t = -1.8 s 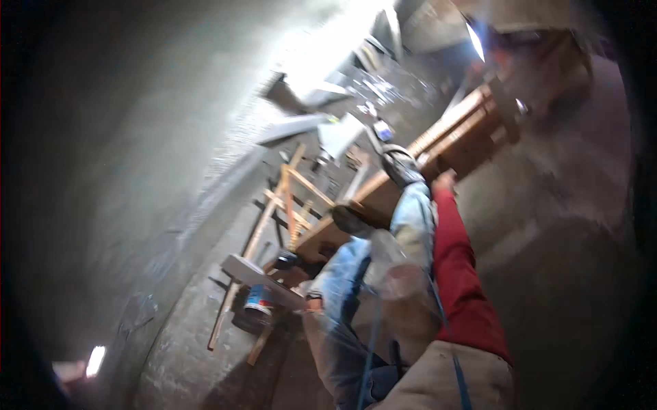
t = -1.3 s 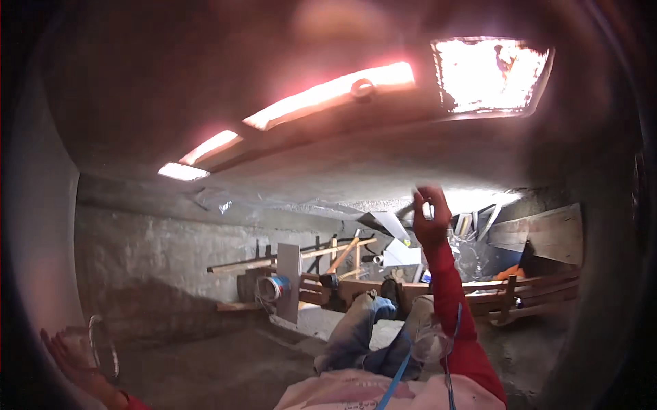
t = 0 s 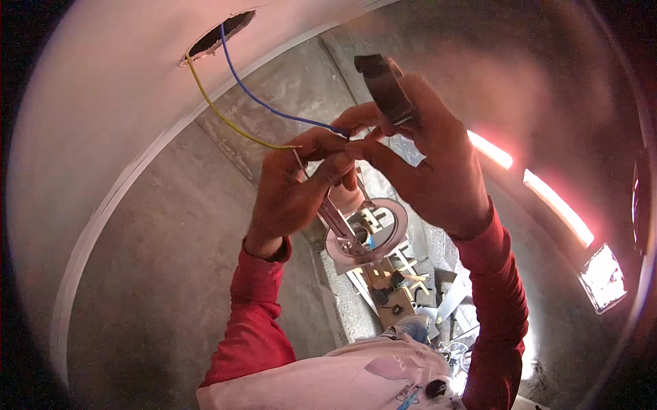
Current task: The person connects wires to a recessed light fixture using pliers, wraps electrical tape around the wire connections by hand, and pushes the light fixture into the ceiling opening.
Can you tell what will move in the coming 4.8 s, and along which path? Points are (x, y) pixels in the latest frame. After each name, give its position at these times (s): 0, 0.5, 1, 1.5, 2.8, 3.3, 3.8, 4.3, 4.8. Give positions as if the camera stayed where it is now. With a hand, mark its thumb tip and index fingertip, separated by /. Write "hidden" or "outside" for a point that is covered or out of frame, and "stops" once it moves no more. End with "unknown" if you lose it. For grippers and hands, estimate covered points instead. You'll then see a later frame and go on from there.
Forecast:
recessed light fixture: (357, 217) (413, 190) (382, 184) (387, 183) (384, 182) (381, 198) (399, 171) (396, 168) (395, 177)
black electrical tape roll: (387, 90) (375, 71) (382, 21) (393, 60) (376, 107) (397, 105) (372, 70) (375, 58) (366, 51)
blue wire: (262, 102) (281, 84) (257, 54) (264, 58) (260, 52) (252, 55) (257, 58) (258, 55) (262, 52)
left hand: (351, 149)/(356, 144) (318, 164)/(267, 148) (354, 92)/(346, 81) (353, 95)/(349, 92) (362, 87)/(362, 82) (354, 91)/(353, 87) (358, 94)/(355, 94) (378, 100)/(377, 99) (382, 102)/(383, 101)
right hand: (360, 141)/(373, 102) (370, 101)/(383, 48) (379, 81)/(393, 40) (403, 93)/(399, 71) (400, 114)/(382, 88) (399, 136)/(409, 112) (395, 87)/(400, 55) (392, 80)/(396, 47) (381, 62)/(357, 43)

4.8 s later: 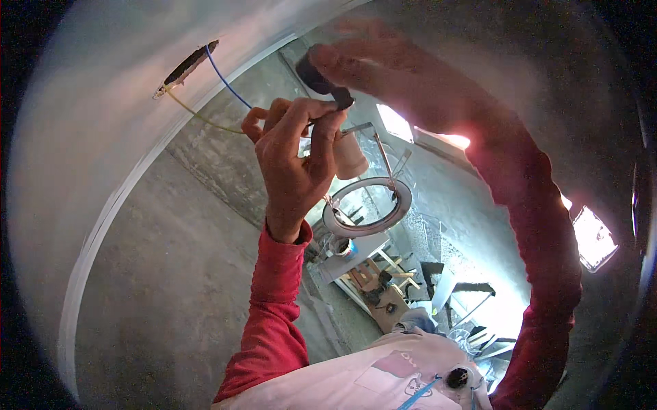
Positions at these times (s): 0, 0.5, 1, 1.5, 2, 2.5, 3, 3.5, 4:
recessed light fixture: (361, 181) (355, 186) (342, 199) (338, 210) (336, 228) (372, 184) (354, 186) (354, 171) (365, 167)
black electrical tape roll: (316, 71) (320, 90) (315, 96) (308, 124) (306, 128) (316, 108) (325, 91) (333, 96) (309, 82)
blue wire: (225, 81) (220, 85) (216, 95) (213, 100) (212, 105) (223, 97) (221, 94) stops
left hand: (337, 114)/(338, 113) (335, 121)/(338, 117) (333, 139)/(333, 135) (326, 148)/(322, 150) (306, 144)/(303, 143) (341, 115)/(337, 117) (326, 116)/(320, 113) (324, 102)/(318, 98) (332, 107)/(323, 105)
right hand: (329, 80)/(308, 64) (353, 114)/(327, 90) (338, 93)/(320, 95) (315, 146)/(310, 119) (322, 137)/(314, 129) (353, 130)/(346, 111) (339, 117)/(329, 99) (344, 113)/(349, 98) (306, 40)/(308, 64)

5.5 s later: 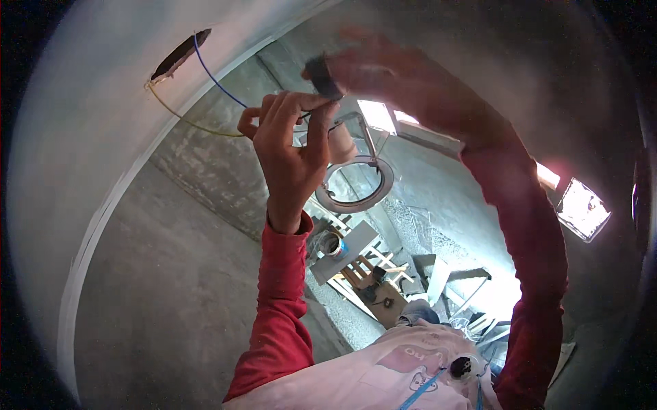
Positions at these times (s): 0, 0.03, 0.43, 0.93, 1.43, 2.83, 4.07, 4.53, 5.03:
recessed light fixture: (351, 164) (354, 165) (354, 177) (348, 166) (341, 153) (336, 178) (321, 190) (361, 173) (351, 140)
black electrical tape roll: (322, 76) (327, 70) (328, 116) (323, 93) hidden (374, 128) (373, 123) (316, 87) (326, 67)
blue wire: (212, 78) (215, 77) (213, 85) (203, 87) (216, 63) (205, 84) (221, 67) stops
yellow wire: (189, 122) (189, 122) (189, 122) (189, 122) (189, 122) (189, 122) (169, 125) (186, 101) (197, 101)
left hand: (323, 102)/(321, 102) (325, 105)/(321, 104) (330, 104)/(326, 105) (308, 96)/(303, 98) (320, 72)/(324, 64) (341, 106)/(323, 98) (260, 148)/(259, 145) (269, 116)/(274, 119) (307, 85)/(292, 70)
right hand: (342, 87)/(323, 76) (337, 80)/(320, 74) (340, 128)/(331, 98) (325, 108)/(315, 91) (320, 80)/(342, 59) (341, 138)/(351, 121) (346, 134)/(346, 127) (283, 107)/(285, 101) (285, 59)/(298, 55)

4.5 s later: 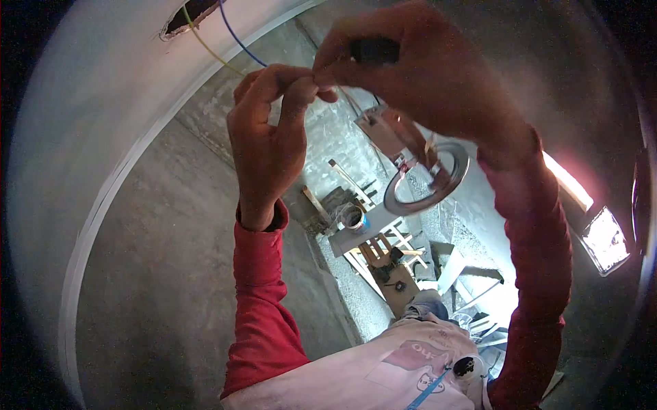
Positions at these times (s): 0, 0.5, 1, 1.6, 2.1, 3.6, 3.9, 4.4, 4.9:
recessed light fixture: (411, 157) (404, 118) (383, 113) (386, 141) (381, 147) (393, 172) (391, 158) (386, 166) (413, 155)
black electrical tape roll: (375, 50) (388, 30) (400, 12) (375, 36) (384, 53) (387, 54) (410, 94) (394, 62) (403, 46)
blue wire: (237, 40) (237, 40) (237, 40) (237, 40) (237, 40) (237, 40) (261, 41) (256, 27) (253, 26)
yellow wire: (211, 52) (223, 54) (213, 49) (220, 42) (215, 51) (230, 49) (249, 43) (242, 33) (244, 34)
left hand: (312, 78)/(317, 82) (360, 48)/(344, 29) (351, 27)/(348, 12) (357, 45)/(341, 39) (355, 54)/(351, 48) (371, 77)/(370, 75) (372, 75)/(378, 66) (351, 56)/(357, 65) (373, 49)/(383, 58)
right hand: (333, 68)/(335, 62) (341, 12)/(356, 11) (390, 5)/(409, 9) (396, 53)/(376, 35) (405, 76)/(387, 52) (404, 73)/(396, 47) (417, 115)/(416, 81) (408, 101)/(394, 60) (424, 82)/(429, 48)

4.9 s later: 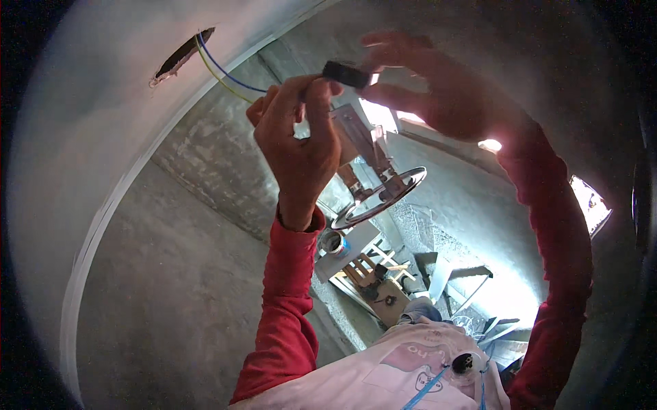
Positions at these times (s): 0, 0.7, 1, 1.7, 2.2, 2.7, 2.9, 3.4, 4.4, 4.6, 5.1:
recessed light fixture: (366, 164) (356, 170) (366, 164) (373, 166) (374, 168) (382, 162) (387, 156) (380, 158) (377, 149) (385, 144) (389, 129)
black electrical tape roll: (347, 74) (358, 81) (315, 57) (318, 66) (338, 66) (379, 91) (371, 79) (355, 57) (362, 61) (371, 63) (362, 41)
blue wire: (226, 73) (221, 80) (232, 76) (229, 78) (232, 76) (231, 75) (232, 71) (228, 71) (231, 70) (229, 67) (241, 50)
yellow wire: (218, 78) (216, 85) (256, 92) (242, 91) (257, 94) (230, 82) (236, 79) (227, 76) (228, 75) (227, 75) (236, 58)
left hand: (321, 81)/(332, 86) (342, 91)/(352, 81) (338, 95)/(347, 93) (330, 90)/(340, 93) (339, 90)/(335, 92) (359, 80)/(352, 84) (360, 80)/(355, 82) (345, 82)/(339, 77) (343, 77)/(337, 71) (342, 67)/(334, 60) (334, 61)/(325, 64)
right hand: (366, 101)/(370, 71) (406, 88)/(402, 60) (345, 71)/(343, 65) (347, 52)/(322, 88) (352, 87)/(343, 62) (389, 109)/(374, 76) outside/(329, 45) (374, 79)/(359, 62) (378, 78)/(372, 59) (382, 82)/(374, 54) (357, 69)/(355, 48)

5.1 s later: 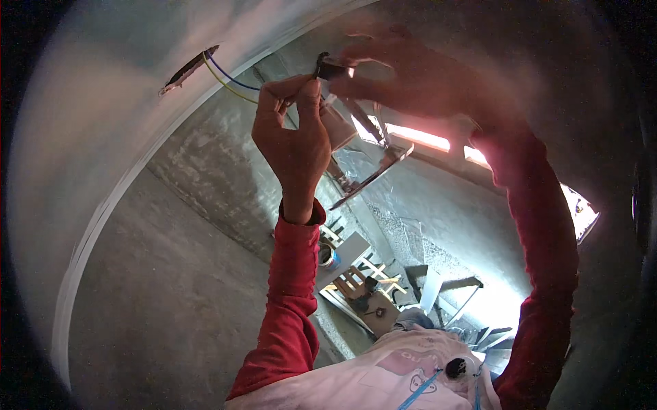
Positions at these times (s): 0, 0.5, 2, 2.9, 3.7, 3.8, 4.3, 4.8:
recessed light fixture: (359, 147) (360, 169) (349, 160) (313, 158) (317, 191) (318, 190) (312, 192) (309, 200)
black electrical tape roll: (335, 69) (323, 70) (354, 98) hidden (370, 199) (367, 194) (362, 190) hidden
blue wire: (229, 77) (222, 93) (224, 91) (210, 85) (218, 94) (220, 96) (210, 96) (213, 104)
yellow wire: (225, 84) (244, 107) (215, 85) (192, 103) (216, 100) (212, 102) (192, 111) (195, 113)
left hand: (310, 88)/(302, 90) (333, 101)/(324, 95) (342, 86)/(336, 86) (277, 77)/(273, 86) (291, 116)/(296, 115) (293, 120)/(301, 120) (288, 137)/(291, 155) (268, 135)/(282, 130)
right hand: (330, 94)/(328, 74) (338, 79)/(328, 63) (346, 93)/(361, 91) (368, 260)/(364, 253) (331, 203)/(346, 174) (332, 196)/(342, 177) (331, 194)/(331, 183) (290, 145)/(287, 129)

